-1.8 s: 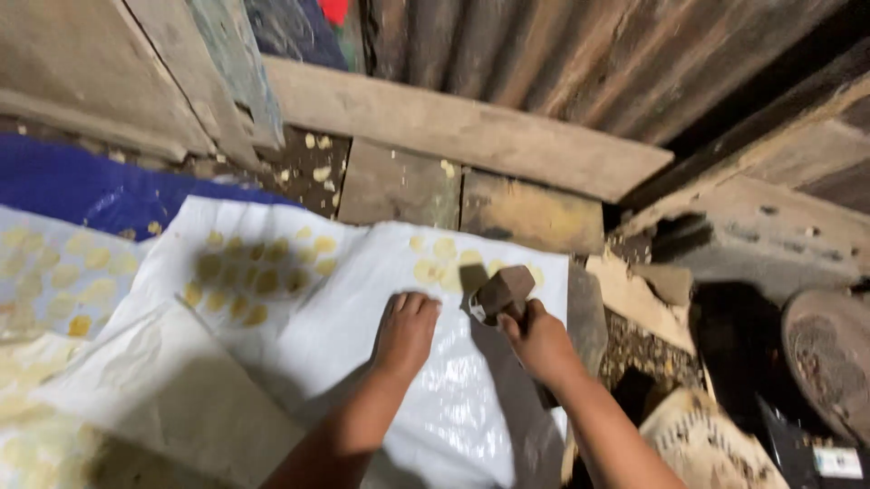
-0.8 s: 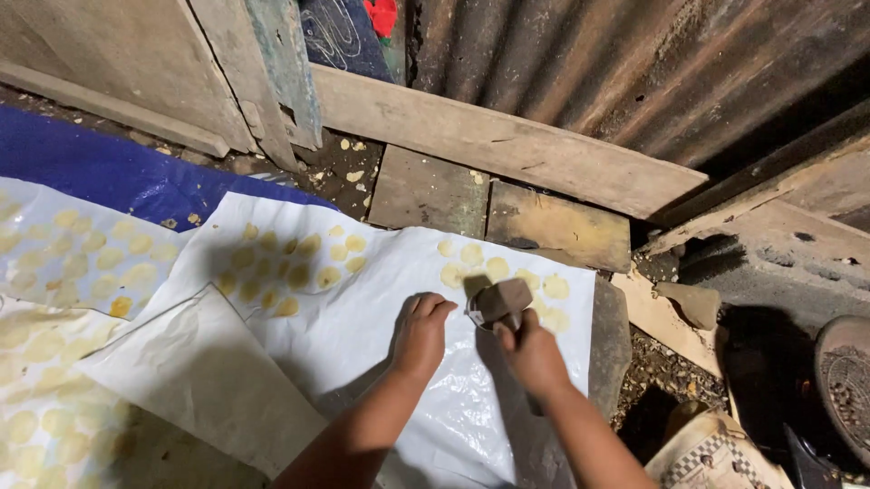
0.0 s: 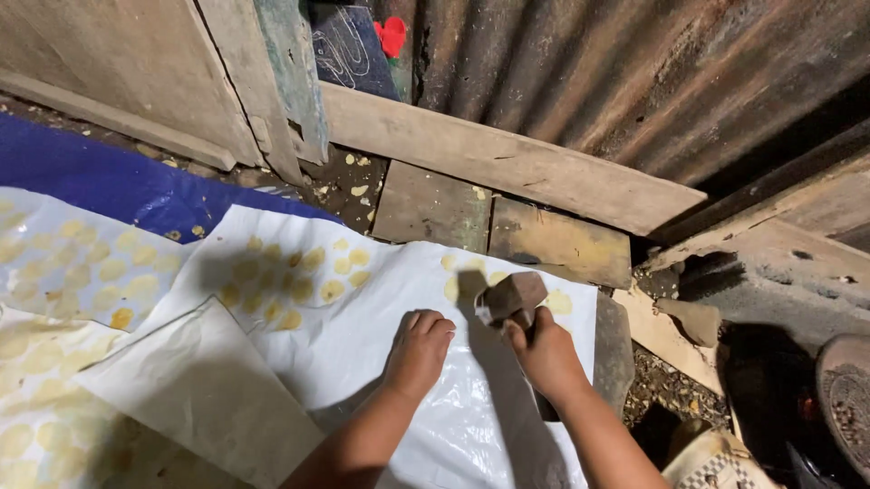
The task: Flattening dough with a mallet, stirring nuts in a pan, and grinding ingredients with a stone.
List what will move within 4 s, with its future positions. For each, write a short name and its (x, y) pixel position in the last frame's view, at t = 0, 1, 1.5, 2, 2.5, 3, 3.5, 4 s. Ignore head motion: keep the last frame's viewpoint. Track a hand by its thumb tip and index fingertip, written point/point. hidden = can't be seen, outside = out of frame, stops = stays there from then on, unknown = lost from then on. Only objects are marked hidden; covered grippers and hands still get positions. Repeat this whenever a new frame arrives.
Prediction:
wooden-handled mallet: (521, 312) (546, 279) (511, 281) (476, 305) (469, 284) (509, 381) (524, 420) (524, 420)
cloth with checkered border: (720, 465) (720, 465) (720, 465) (720, 465) (720, 465) (720, 465) outside outside
left hand: (452, 334)/(453, 323) (436, 328)/(435, 310) (437, 322)/(437, 294) (425, 312)/(425, 295) (424, 313)/(423, 296) (417, 281)/(398, 250) (370, 340)/(390, 295) (525, 463)/(573, 414)
right hand: (506, 323)/(529, 323) (520, 311)/(533, 309) (500, 301)/(520, 315) (473, 324)/(494, 319) (468, 310)/(489, 305) (492, 397)/(515, 376) outside outside

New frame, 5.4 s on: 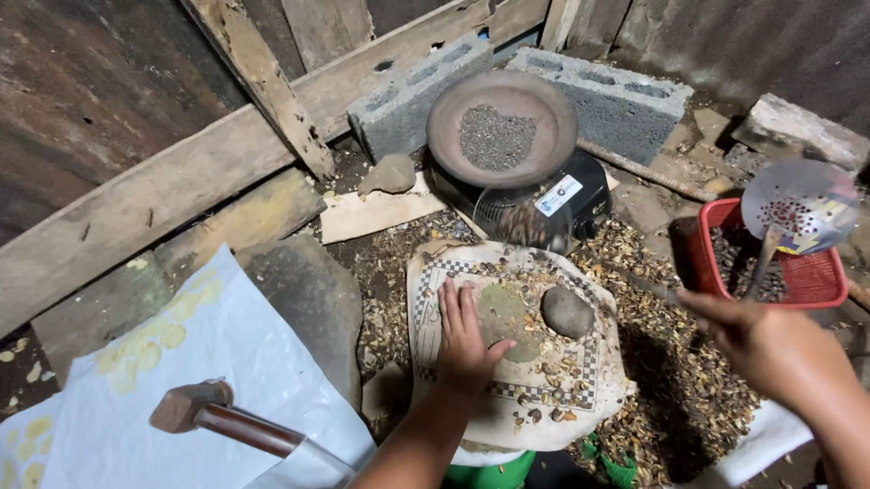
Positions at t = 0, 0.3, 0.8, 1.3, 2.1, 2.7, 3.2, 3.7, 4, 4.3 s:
wire mesh skimmer: (598, 261) (594, 285) outside (847, 304) stops
perforated metal ladle: (788, 220) (788, 220) (788, 220) (785, 219) (819, 245) (784, 279) (752, 266) (757, 263) (757, 264) (765, 260)
left hand: (516, 339)/(467, 285) (511, 342)/(481, 292) (501, 333)/(484, 301) (485, 327)/(473, 297) (483, 324)/(467, 295) (481, 336)/(456, 305) stops
right hand: (704, 330)/(683, 301) (738, 375)/(702, 332) (821, 365)/(844, 353) (735, 307)/(724, 315) (820, 353)/(833, 340) (799, 345)/(788, 358) (767, 333)/(763, 341) (774, 349)/(766, 348) stops

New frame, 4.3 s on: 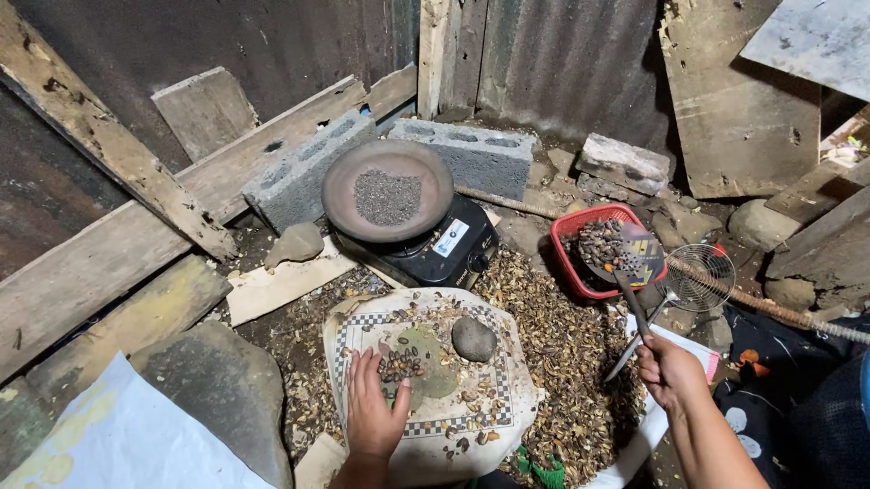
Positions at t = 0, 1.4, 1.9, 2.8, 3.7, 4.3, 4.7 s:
perforated metal ladle: (621, 264) (429, 162) (397, 174) (406, 186) (385, 187) stops
round grey stone: (473, 340) (473, 340) (473, 340) (473, 340) (467, 338) (437, 340) (431, 352)
left hand: (403, 382)/(377, 358) (414, 389)/(383, 363) (409, 389)/(381, 359) (383, 377)/(373, 356) (421, 368)/(419, 360) (415, 364)/(412, 355) (420, 361)/(414, 352)
right hand: (653, 339)/(646, 340) (485, 231)/(483, 213) (454, 240)/(449, 233) (459, 229)/(467, 217) (465, 353)/(466, 330) (445, 356)/(441, 331) (440, 368)/(434, 343)

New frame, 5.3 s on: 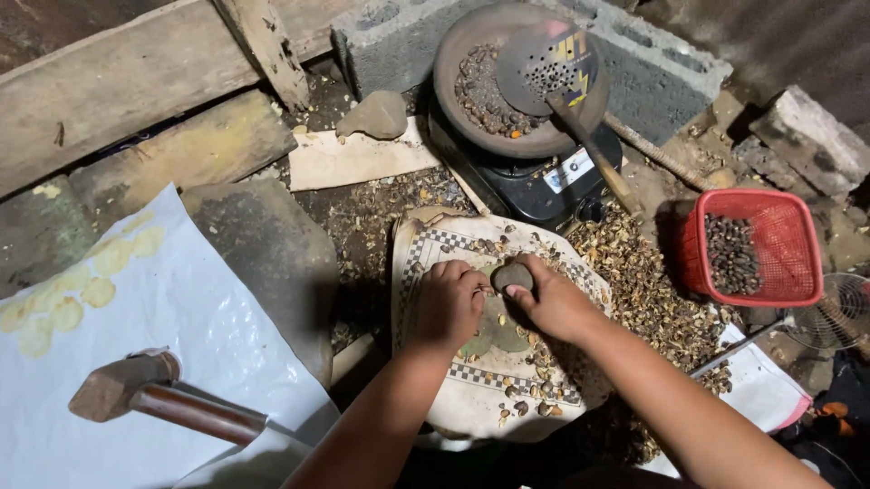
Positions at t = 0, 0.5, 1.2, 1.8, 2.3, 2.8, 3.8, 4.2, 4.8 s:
round grey stone: (513, 280) (491, 283) (517, 283) (495, 261) (508, 263) (504, 271) (469, 266) (479, 260) (481, 260)
left hand: (482, 293)/(483, 283) (481, 296)/(477, 276) (477, 289)/(475, 275) (471, 287)/(466, 280) (477, 293)/(476, 280) (474, 290)/(472, 274) (439, 282)/(452, 266) (460, 283)/(463, 278) (466, 283)/(455, 271)
right hand: (512, 293)/(517, 263) (502, 301)/(499, 270) (515, 300)/(520, 269) (499, 280)/(501, 257) (511, 279)/(513, 249) (507, 284)/(508, 250) (481, 284)/(477, 255) (487, 282)/(481, 255) (488, 274)/(489, 244)

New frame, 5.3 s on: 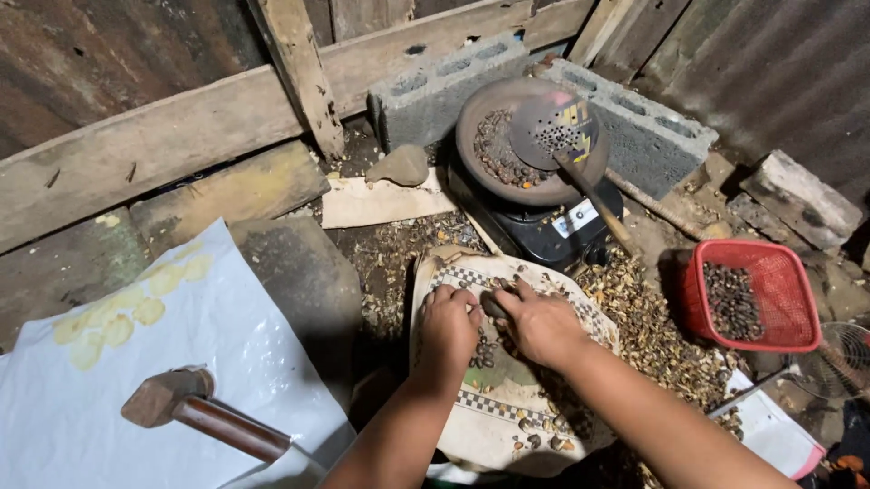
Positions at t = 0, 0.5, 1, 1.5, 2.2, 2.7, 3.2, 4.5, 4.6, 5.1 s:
round grey stone: (495, 303) (493, 296) (499, 310) (518, 306) (490, 296) (497, 296) (494, 285) (483, 294) (492, 302) (595, 352)
left hand: (478, 318)/(473, 310) (448, 310)/(459, 305) (468, 355)/(469, 351) (473, 304)/(479, 281) (467, 329)/(472, 327) (467, 307)/(471, 283) (463, 325)/(473, 302) (459, 315)/(460, 305) (454, 313)/(461, 298) outside
right hand: (504, 326)/(501, 297) (498, 314)/(496, 284) (511, 325)/(507, 301) (523, 325)/(525, 294) (504, 314)/(488, 286) (502, 315)/(504, 283) (498, 305)/(499, 279) (491, 314)/(486, 286) (502, 314)/(498, 286) (531, 343)/(523, 337)

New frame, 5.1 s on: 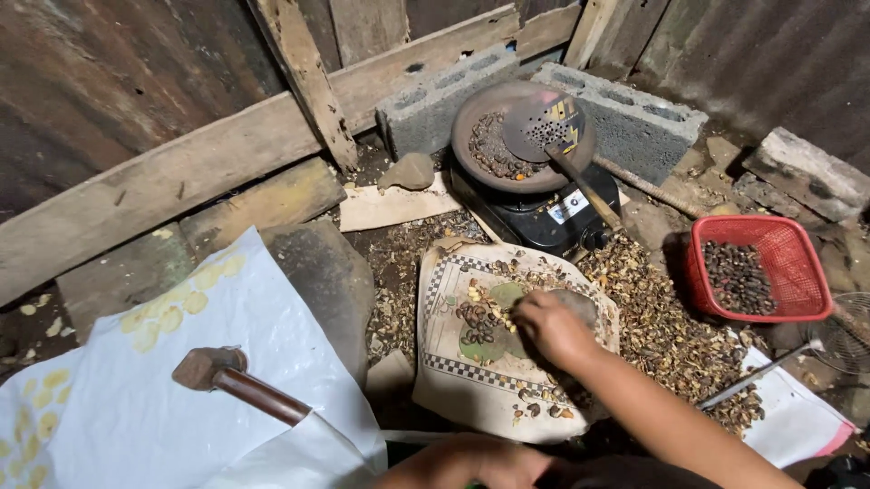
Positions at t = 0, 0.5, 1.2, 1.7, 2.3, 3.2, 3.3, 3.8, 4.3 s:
left hand: outside/(532, 482) (487, 372)/(483, 360) (476, 338)/(482, 343) (486, 377)/(495, 375) (488, 352)/(484, 337) (462, 352)/(471, 366) (462, 352)/(470, 365) (468, 352)/(480, 360) (486, 367)/(498, 354)
right hand: (525, 315)/(518, 310) (509, 328)/(508, 316) (524, 342)/(519, 335) (524, 321)/(523, 328) (519, 341)/(521, 343) (526, 332)/(520, 330) (521, 321)/(510, 306) (503, 316)/(496, 305) (483, 321)/(484, 323)

